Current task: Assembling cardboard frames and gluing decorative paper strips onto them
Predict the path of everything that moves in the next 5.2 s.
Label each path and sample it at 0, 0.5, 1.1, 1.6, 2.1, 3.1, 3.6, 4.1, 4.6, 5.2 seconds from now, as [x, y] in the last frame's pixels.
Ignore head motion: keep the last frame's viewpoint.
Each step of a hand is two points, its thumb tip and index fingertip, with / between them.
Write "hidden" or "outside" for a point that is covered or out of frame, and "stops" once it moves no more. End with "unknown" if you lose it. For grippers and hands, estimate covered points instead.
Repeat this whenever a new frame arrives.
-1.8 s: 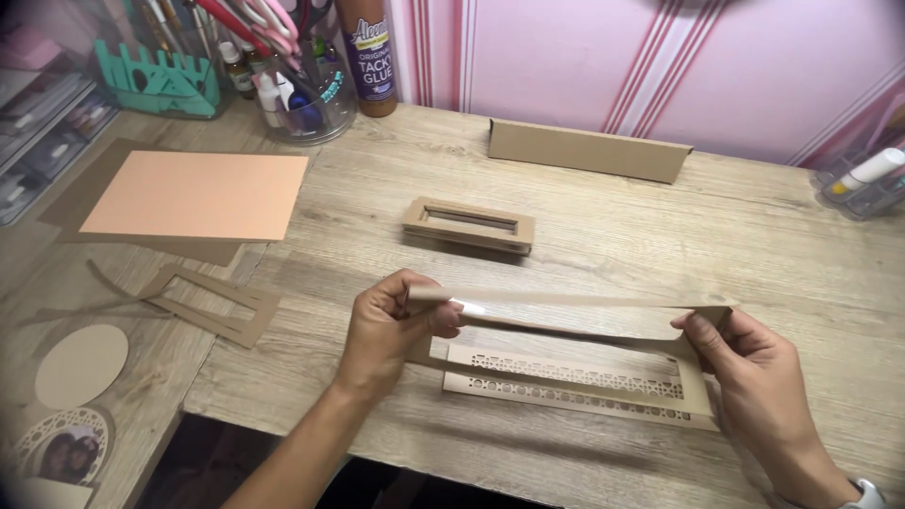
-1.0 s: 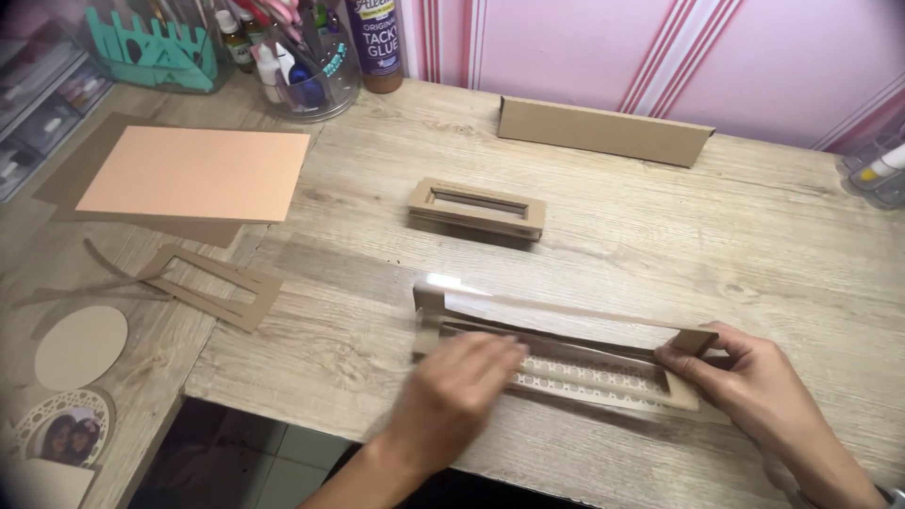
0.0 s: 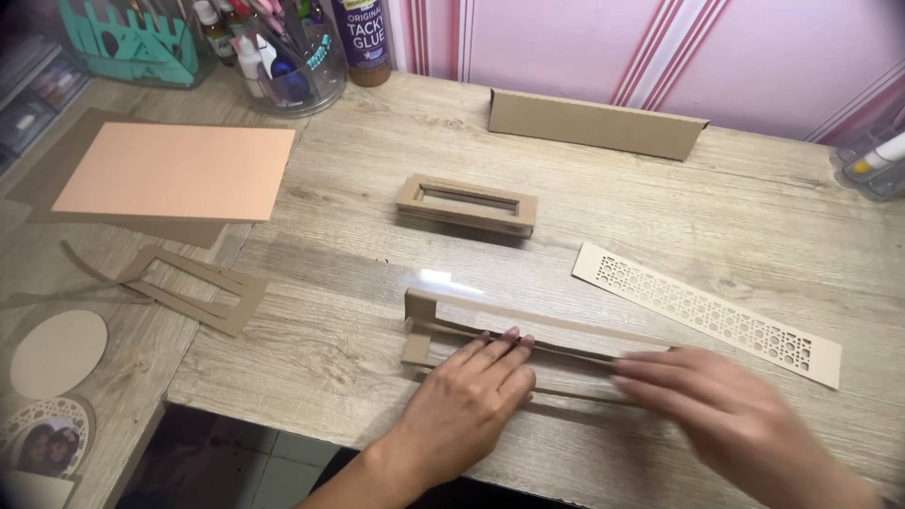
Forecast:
long two-window cardboard frame: [544, 353] [542, 360] [543, 361] [528, 361] [536, 362] [543, 361] [533, 368] [533, 368] [564, 374] [565, 380]
cream lattice paper strip: [704, 312] [704, 312] [704, 312] [704, 312] [704, 312] [704, 312] [704, 312] [675, 289] [710, 295] [562, 329]
left hand: [509, 386]/[531, 378] [527, 404]/[532, 389] [521, 426]/[530, 352] [438, 360]/[471, 348] [491, 370]/[502, 368] [426, 368]/[471, 345] [389, 316]/[412, 281] [345, 289]/[380, 239] [442, 348]/[448, 310] [430, 318]/[434, 296]
right hand: [689, 387]/[635, 371] [608, 391]/[566, 369] [620, 393]/[565, 359] [618, 389]/[578, 363] [604, 384]/[554, 354] [649, 370]/[635, 325] [703, 374]/[701, 325] [725, 339]/[733, 287] [738, 313]/[745, 292] [704, 352]/[692, 317]

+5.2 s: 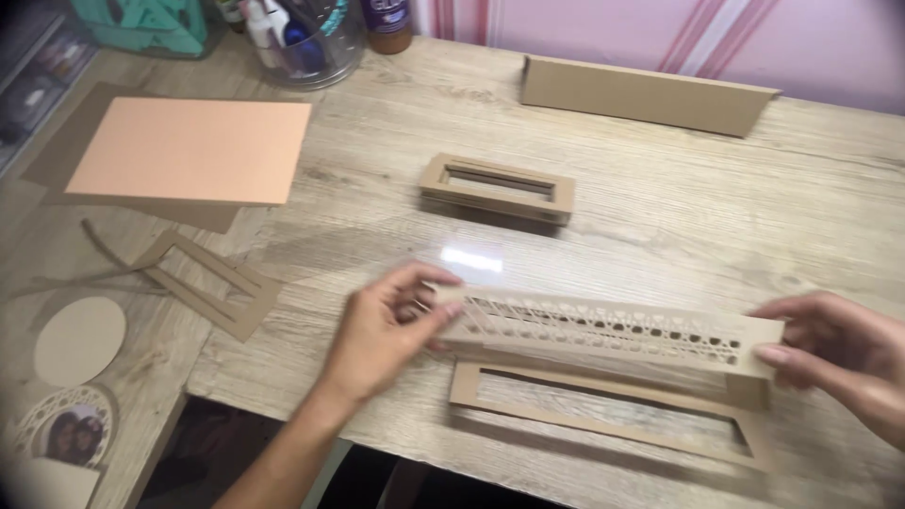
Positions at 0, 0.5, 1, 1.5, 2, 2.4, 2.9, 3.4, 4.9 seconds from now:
cream lattice paper strip: [605, 329] [606, 350] [612, 364] [608, 354] [604, 348] [600, 345] [598, 347] [598, 348] [411, 291]
left hand: [461, 316]/[466, 292] [482, 331]/[476, 298] [468, 336]/[470, 304] [477, 338]/[474, 307] [475, 337]/[475, 306] [474, 337]/[475, 306] [472, 335]/[473, 302] [471, 336]/[466, 294] [401, 351]/[438, 301]
right hand: [763, 358]/[751, 318] [753, 368]/[755, 348] [761, 362]/[753, 352] [754, 360]/[752, 350] [738, 366]/[751, 340] [726, 358]/[737, 336] [725, 389]/[736, 356] [732, 387]/[747, 339] outside

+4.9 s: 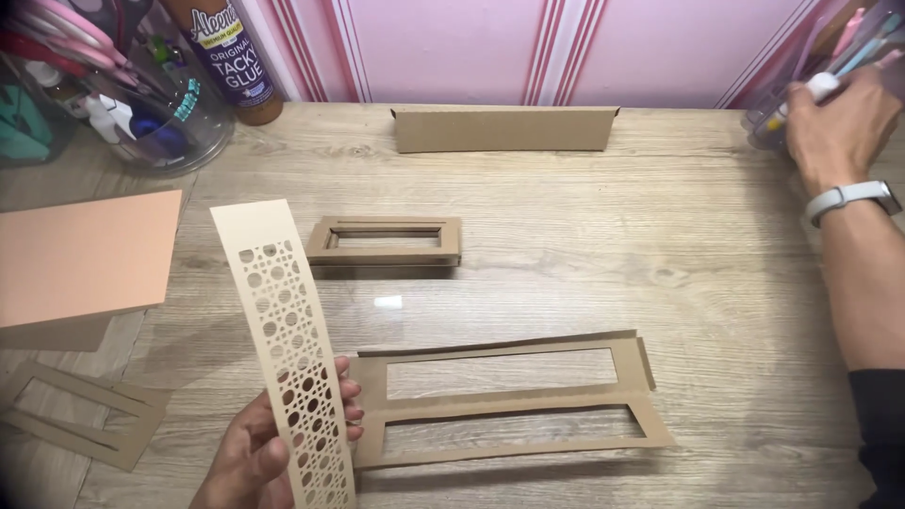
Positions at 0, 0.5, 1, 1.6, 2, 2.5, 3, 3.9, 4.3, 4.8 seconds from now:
long two-window cardboard frame: [506, 402] [506, 402] [506, 402] [506, 402] [475, 400] [497, 393] [498, 394] [491, 410] [472, 405] [477, 412]
cream lattice paper strip: [294, 370] [247, 410] [335, 419] [216, 387] [230, 402] stops
small white glue bottle with yellow tip: [806, 98] [802, 155] [581, 472] [698, 341] [529, 336] [503, 336] [591, 330] [520, 325] [374, 338] [372, 341]
left hand: [284, 442]/[337, 368] [254, 507]/[310, 388] [340, 491]/[374, 376] [229, 446]/[193, 378] [370, 386]/[381, 381] [445, 388]/[482, 364] [372, 392]/[403, 357] [370, 419]/[343, 350] [365, 423]/[329, 346] [365, 418]/[323, 344]
right hand: [798, 79]/[833, 83] [824, 151]/[805, 143] [574, 467]/[565, 447] [690, 347]/[663, 323] [542, 378]/[514, 340] [521, 379]/[493, 336] [597, 390]/[580, 332] [513, 340]/[508, 318] [364, 359]/[386, 342] [358, 358]/[394, 345]

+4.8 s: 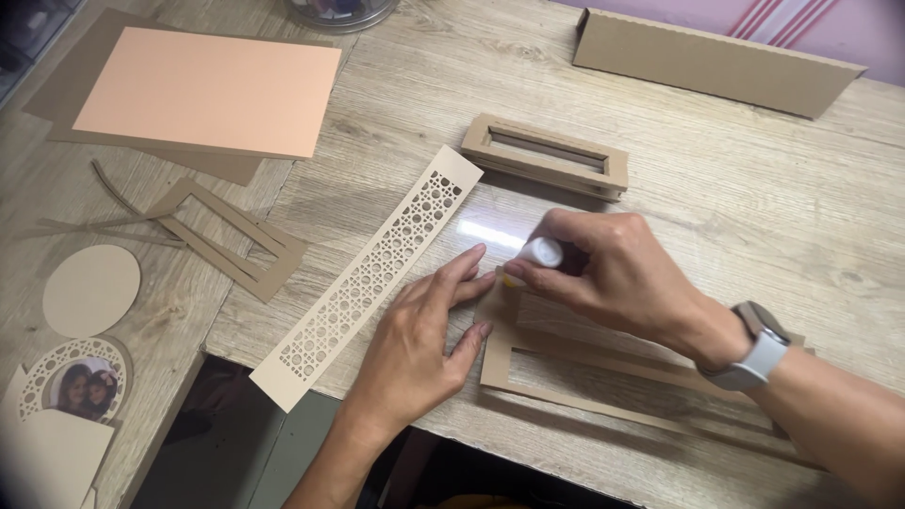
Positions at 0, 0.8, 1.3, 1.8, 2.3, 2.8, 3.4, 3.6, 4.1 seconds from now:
long two-window cardboard frame: [629, 362] [639, 366] [645, 369] [655, 368] [659, 369] [659, 367] [656, 369] stops
small white glue bottle with yellow tip: [536, 257] [572, 267] [614, 277] [675, 294] [737, 309] [800, 323] [843, 342] [842, 362] [822, 377]
right hand: [512, 271]/[552, 269] [548, 277]/[587, 277] [590, 284]/[627, 289] [647, 300]/[676, 306] [707, 313]/[733, 321] [770, 326]/[797, 337] [814, 342]/[834, 354] [814, 361]/[830, 372] [791, 380]/[807, 389]

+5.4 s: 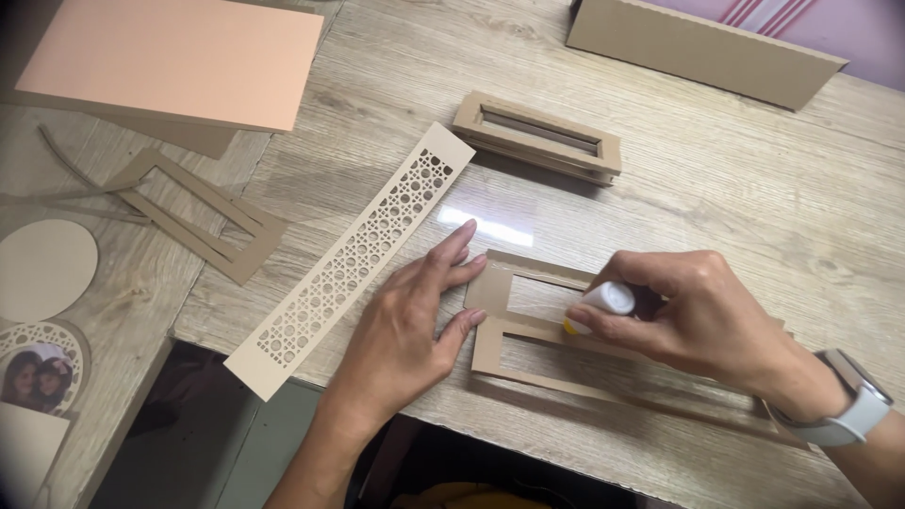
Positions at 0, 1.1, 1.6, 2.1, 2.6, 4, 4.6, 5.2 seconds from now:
long two-window cardboard frame: [615, 351] [619, 342] [621, 341] [631, 346] [658, 351] [621, 350] stops
small white glue bottle with yellow tip: [602, 304] [536, 263] [517, 260] [565, 240] [866, 343] [837, 335] [838, 364] [838, 366]
left hand: [483, 319]/[467, 219] [485, 320]/[467, 218] [471, 310]/[450, 211] [476, 313]/[443, 204] [520, 318]/[542, 273] [756, 454]/[760, 445] [759, 455]/[767, 442] [778, 458]/[766, 445]
right hand: [576, 320]/[609, 316] [510, 291]/[548, 283] [494, 289]/[529, 279] [537, 255]/[557, 248] [833, 346]/[840, 343] [810, 354]/[813, 341] [811, 369]/[815, 359] [820, 369]/[821, 358]

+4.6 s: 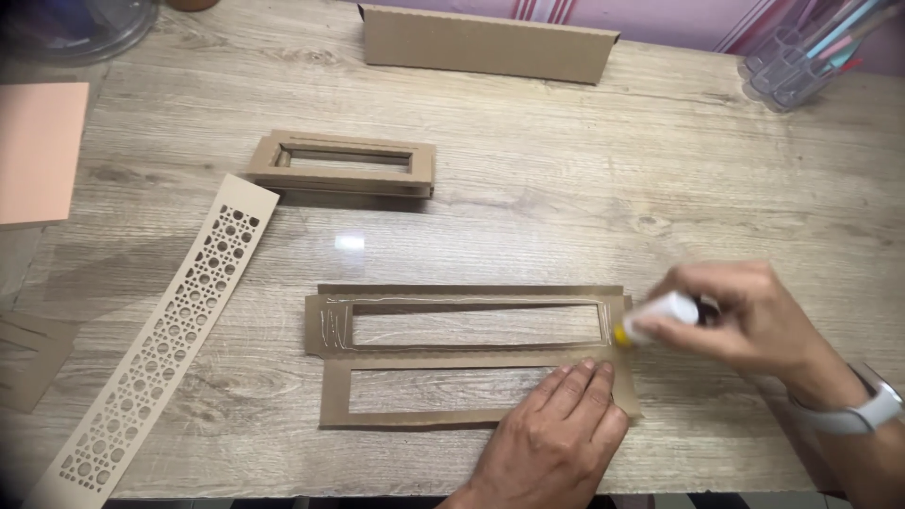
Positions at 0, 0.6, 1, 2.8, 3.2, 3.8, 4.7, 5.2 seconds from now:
cream lattice paper strip: [160, 344] [160, 344] [160, 344] [191, 311] [213, 316] [415, 283] [496, 322] [532, 316]
small white glue bottle with yellow tip: [659, 317] [663, 318] [650, 289] hidden hidden hidden [767, 197] hidden
clear plastic pen organizer: [785, 71] [785, 71] [785, 71] hidden [764, 183] [764, 183] [764, 183] hidden
left hand: [604, 426]/[615, 408] [620, 424]/[614, 411] [614, 424]/[613, 405] [215, 336]/[146, 293] [227, 336]/[172, 282] [323, 319]/[322, 244] [297, 351]/[292, 353] [313, 332]/[312, 334]
right hand: [639, 328]/[643, 315] [648, 324]/[651, 312] [630, 293]/[642, 288] unknown

